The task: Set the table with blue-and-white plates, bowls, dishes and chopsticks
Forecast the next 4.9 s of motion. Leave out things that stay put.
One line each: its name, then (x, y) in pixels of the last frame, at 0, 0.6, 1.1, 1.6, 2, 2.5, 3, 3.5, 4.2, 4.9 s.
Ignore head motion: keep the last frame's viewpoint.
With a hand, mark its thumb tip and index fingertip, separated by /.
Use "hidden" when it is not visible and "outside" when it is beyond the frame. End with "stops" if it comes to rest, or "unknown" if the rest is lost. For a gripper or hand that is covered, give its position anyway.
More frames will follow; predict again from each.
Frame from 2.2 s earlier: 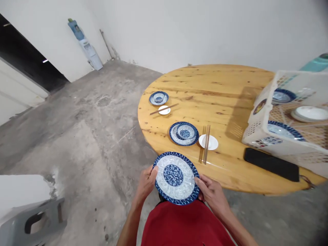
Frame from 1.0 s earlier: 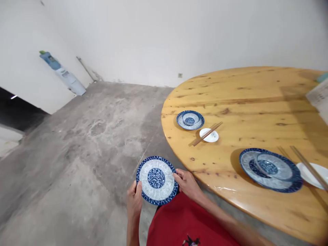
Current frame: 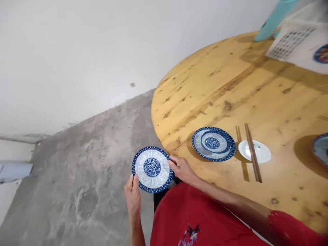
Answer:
blue-and-white plate: (152, 169) (143, 127) (155, 110) (168, 99) (174, 91) (177, 90) (180, 90) (180, 92) stops
left hand: (138, 174)/(139, 184) (134, 122)/(135, 126) (149, 103)/(150, 106) unknown
right hand: (167, 161)/(175, 166) (153, 133)/(154, 139) (159, 117)/(158, 122) (167, 108)/(165, 108) (170, 100)/(168, 99) (171, 97)/(169, 96) (172, 98)/(171, 96) (173, 100)/(172, 98) (172, 101)/(171, 99) (164, 110)/(163, 113)

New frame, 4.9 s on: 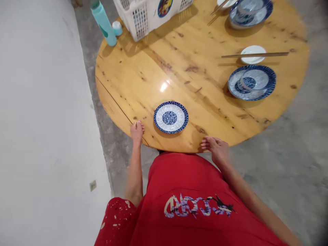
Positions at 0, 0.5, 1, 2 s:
left hand: (139, 121)/(142, 125) (158, 123)/(158, 126) stops
right hand: (205, 137)/(205, 139) (196, 139)/(196, 142) (199, 142)/(199, 143) (207, 148)/(207, 148)

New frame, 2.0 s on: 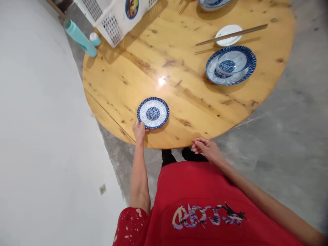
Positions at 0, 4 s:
blue-and-white plate: (153, 113) (163, 100)
left hand: (143, 122)/(144, 123) outside

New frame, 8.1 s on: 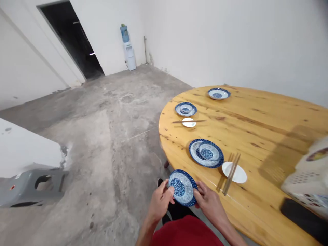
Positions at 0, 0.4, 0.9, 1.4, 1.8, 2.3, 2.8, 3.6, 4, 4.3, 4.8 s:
blue-and-white bowl: (182, 188) (166, 145) (152, 117) (150, 98) (164, 88) (184, 82) (214, 76) (226, 87) (226, 87) (226, 87) (228, 83)
left hand: (173, 186)/(175, 182) (159, 141)/(162, 145) (148, 113)/(150, 119) (147, 94)/(149, 100) (162, 84)/(162, 90) (183, 78)/(179, 82) (214, 76)/(209, 77) (227, 86)/(226, 89) (226, 87)/(225, 89) (226, 88)/(225, 89) (234, 80)/(233, 84)
right hand: (192, 188)/(191, 189) (173, 147)/(172, 149) (158, 118)/(157, 122) (153, 99)/(153, 102) (167, 90)/(165, 94) (185, 84)/(183, 88) (212, 80)/(210, 82) (221, 92)/(221, 91) (220, 92)/(220, 91) (220, 92)/(220, 91) (222, 88)/(218, 90)

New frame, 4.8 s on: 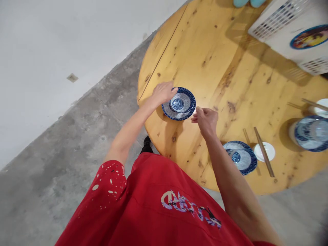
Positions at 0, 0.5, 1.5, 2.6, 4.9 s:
left hand: (175, 88)/(172, 89) (158, 107)/(160, 106) outside outside outside
right hand: (196, 109)/(194, 113) (181, 152)/(177, 154) outside/(269, 238) outside unknown

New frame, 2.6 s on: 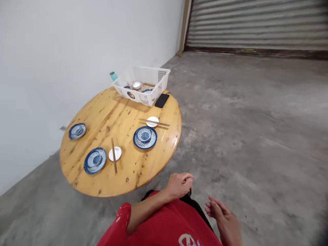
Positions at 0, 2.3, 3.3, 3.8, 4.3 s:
pair of wooden chopsticks: hidden hidden hidden (148, 91) (148, 83)
left hand: (190, 182)/(196, 184) (141, 88)/(142, 91) (135, 91)/(134, 93) unknown

